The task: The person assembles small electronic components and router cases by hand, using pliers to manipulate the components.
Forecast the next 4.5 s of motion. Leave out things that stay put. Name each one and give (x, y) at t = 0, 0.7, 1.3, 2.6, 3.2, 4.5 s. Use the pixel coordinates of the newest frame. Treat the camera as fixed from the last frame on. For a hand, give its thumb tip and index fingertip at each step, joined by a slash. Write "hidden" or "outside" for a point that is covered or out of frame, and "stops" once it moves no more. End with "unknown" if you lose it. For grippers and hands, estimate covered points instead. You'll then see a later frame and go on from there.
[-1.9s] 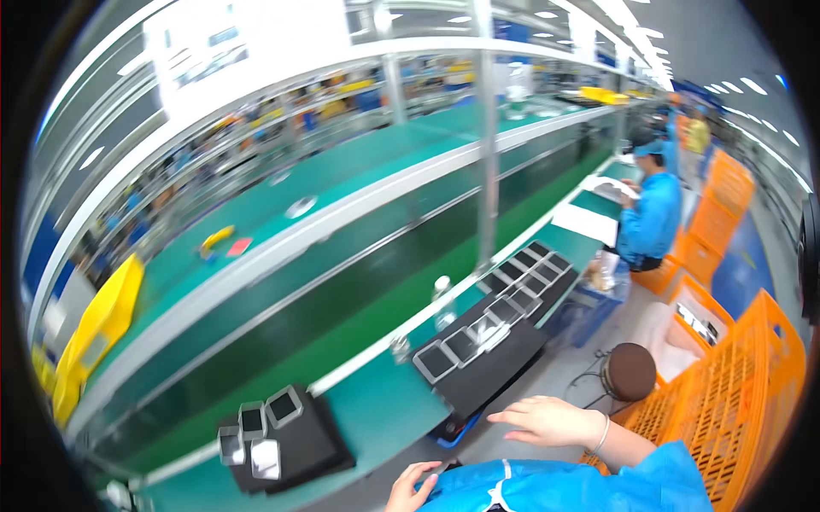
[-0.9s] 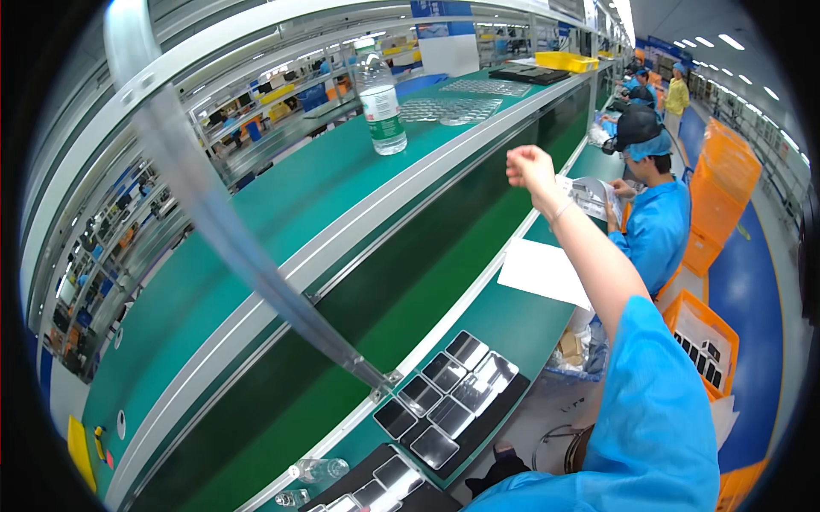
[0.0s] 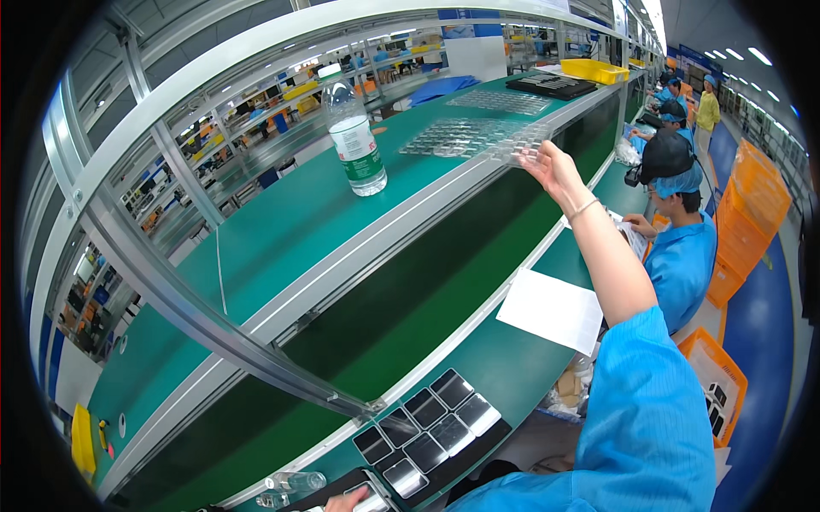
clear plastic parts tray: (474, 140) (531, 267) (245, 442) (284, 494) outside outside
pinch of small SIM trays: hidden hidden hidden hidden (281, 449) (304, 435)
left hand: (376, 510)/(365, 486) (493, 483)/(503, 460) outside (229, 499)/(241, 476) outside outside
right hand: (542, 143)/(534, 148) (692, 289)/(674, 264) outside/(412, 500) outside (307, 464)/(306, 456) (313, 434)/(308, 430)

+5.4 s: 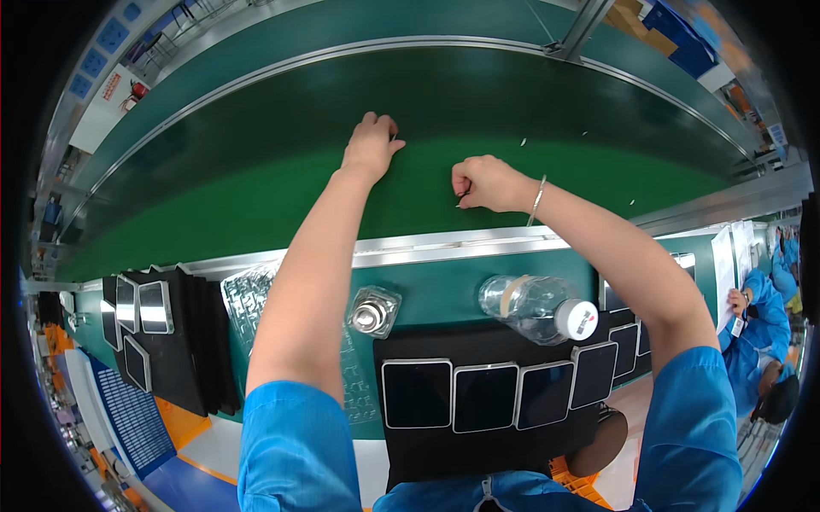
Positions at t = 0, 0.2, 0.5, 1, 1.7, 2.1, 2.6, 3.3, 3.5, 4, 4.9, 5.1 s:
pinch of small SIM trays: (463, 196) (460, 198) (400, 223) hidden hidden hidden hidden hidden hidden hidden hidden hidden
left hand: (400, 140)/(393, 126) (395, 147)/(389, 138) (381, 150)/(384, 145) (354, 171)/(363, 159) (334, 171)/(335, 163) (322, 175)/(318, 168) (301, 232)/(299, 222) (294, 228)/(296, 216) (289, 228)/(296, 216) (278, 325)/(276, 309) unknown
right hand: (466, 205)/(464, 192) (463, 206)/(462, 197) (402, 229)/(400, 219) (300, 347)/(292, 350) (548, 128)/(554, 123) (520, 133)/(526, 129) (470, 147)/(472, 134) (598, 204)/(599, 203) (586, 210)/(592, 205) (586, 189)/(593, 185) outside unknown

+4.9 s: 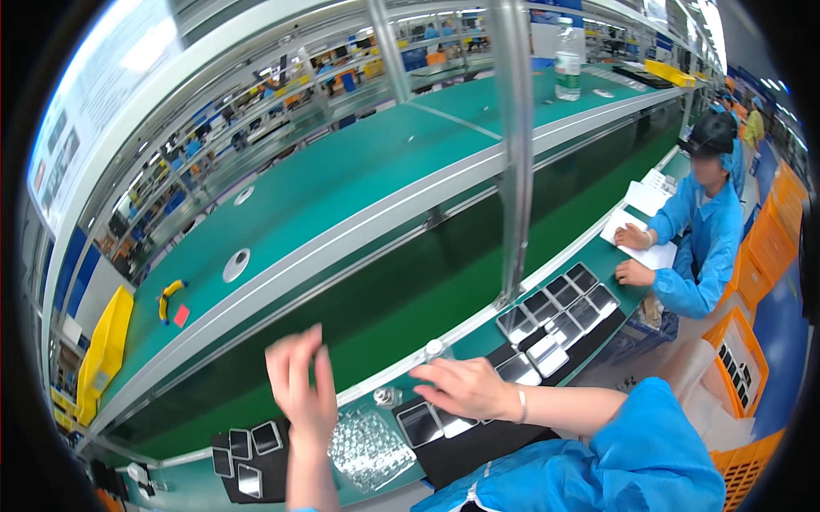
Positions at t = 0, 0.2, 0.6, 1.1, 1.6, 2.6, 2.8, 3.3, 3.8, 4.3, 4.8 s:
handful of small SIM trays: hidden hidden hidden hidden hidden hidden hidden (560, 197) (542, 183) (524, 169) (576, 284)
left hand: (320, 352)/(318, 341) (384, 167)/(380, 152) (409, 143)/(408, 140) (396, 156)/(402, 149) (398, 156)/(405, 150) (428, 169)/(409, 162) (416, 193)/(415, 174) (547, 190)/(554, 181) (522, 160)/(530, 152) (519, 160)/(525, 150) (569, 273)/(574, 271)
right hand: (421, 390)/(418, 375) (538, 279)/(554, 262) (540, 102)/(534, 98) (474, 115)/(464, 112) (503, 127)/(493, 128) (511, 116)/(503, 119) (507, 103)/(497, 112) (510, 113)/(497, 119) (546, 140)/(529, 129) (600, 133)/(597, 122) (605, 294)/(607, 281)

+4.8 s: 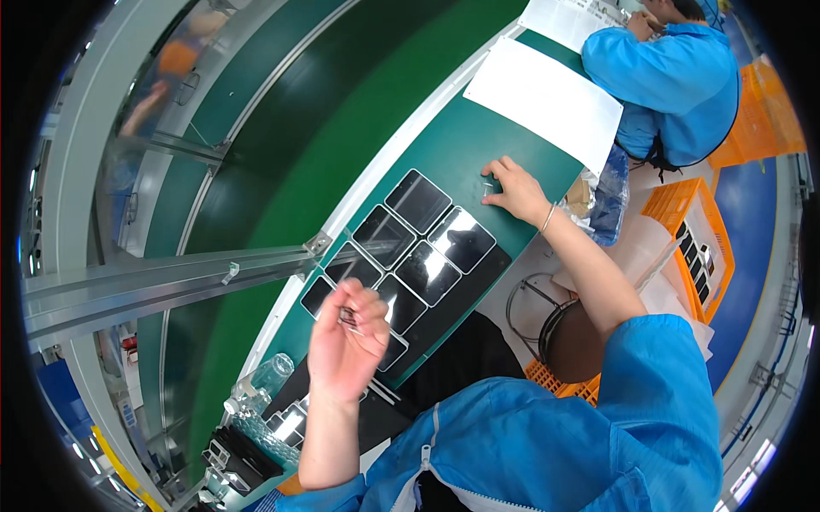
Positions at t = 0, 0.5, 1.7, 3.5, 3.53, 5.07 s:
white router with black face: (284, 429) (284, 429) (284, 429) (284, 429) (284, 429) outside
clear plastic bottle with white cap: (261, 381) (261, 381) (261, 381) (258, 341) (259, 340) (260, 347)
handful of small SIM trays: (348, 317) (400, 321) (396, 322) hidden hidden hidden
left hand: (338, 286)/(342, 289) (387, 302)/(406, 290) (373, 297)/(397, 276) (257, 380)/(234, 367) (253, 383)/(228, 373) outside/(246, 486)
right hand: (487, 198)/(491, 173) (496, 192)/(495, 189) (414, 331)/(411, 320) (266, 344)/(259, 305) (266, 345)/(261, 302) outside

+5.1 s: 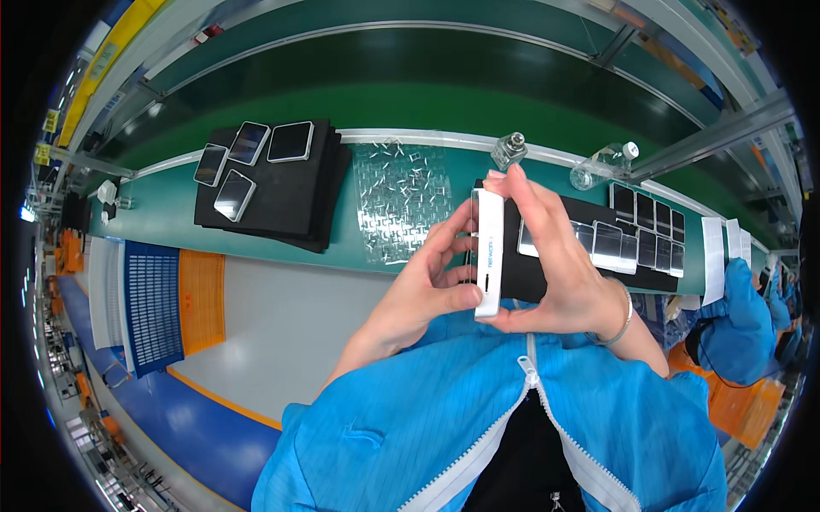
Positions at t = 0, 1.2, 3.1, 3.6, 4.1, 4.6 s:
white router with black face: (487, 252) (383, 278) (484, 310) (431, 267) (385, 286) (395, 253)
small white SIM tray: hidden (417, 174) (568, 311) (516, 198) hidden hidden
left hand: (489, 296)/(472, 204) (378, 292)/(394, 274) (355, 410)/(464, 204) (416, 302)/(440, 248) (383, 293)/(398, 281) (401, 265)/(397, 239)
right hand: (490, 305)/(509, 167) (423, 177)/(426, 171) (573, 315)/(597, 320) (527, 213)/(527, 201) (432, 171)/(432, 173) (426, 141)/(428, 121)

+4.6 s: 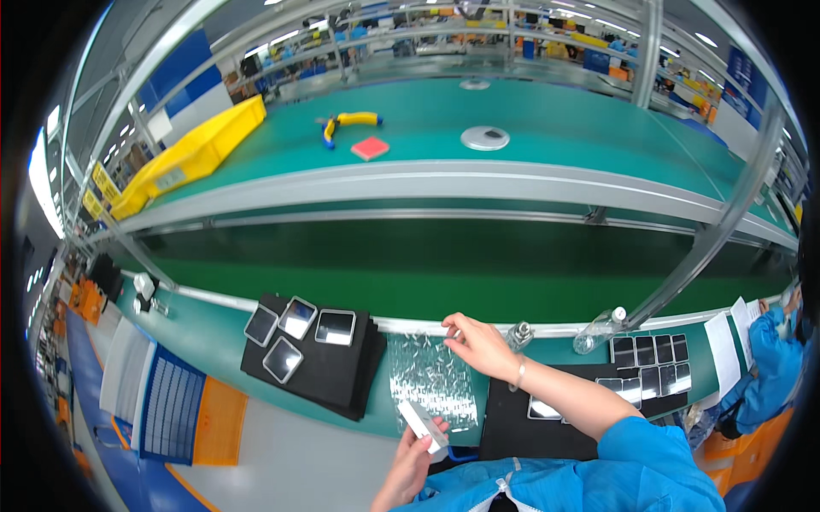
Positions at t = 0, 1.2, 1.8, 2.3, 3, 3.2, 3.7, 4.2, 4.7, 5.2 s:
clear plastic parts tray: hidden hidden (776, 204) (776, 204) (776, 204) (778, 208) (779, 218) (800, 255) (793, 320) (704, 359)
white router with black face: (424, 429) (636, 142) (671, 158) stops
left hand: (430, 438)/(425, 417) (417, 430)/(404, 414) (562, 409)/(565, 387) (671, 398)/(680, 376) (682, 385)/(687, 364) (679, 386)/(685, 365) (683, 379)/(689, 358) (685, 366)/(690, 349) (688, 397)/(697, 384) (686, 447)/(688, 376)
right hand: (449, 344)/(450, 328) (658, 152)/(659, 151) (760, 267)/(765, 268) (787, 249)/(789, 237) (788, 236)/(787, 229) (793, 233)/(794, 237) (790, 240)/(787, 239) unknown

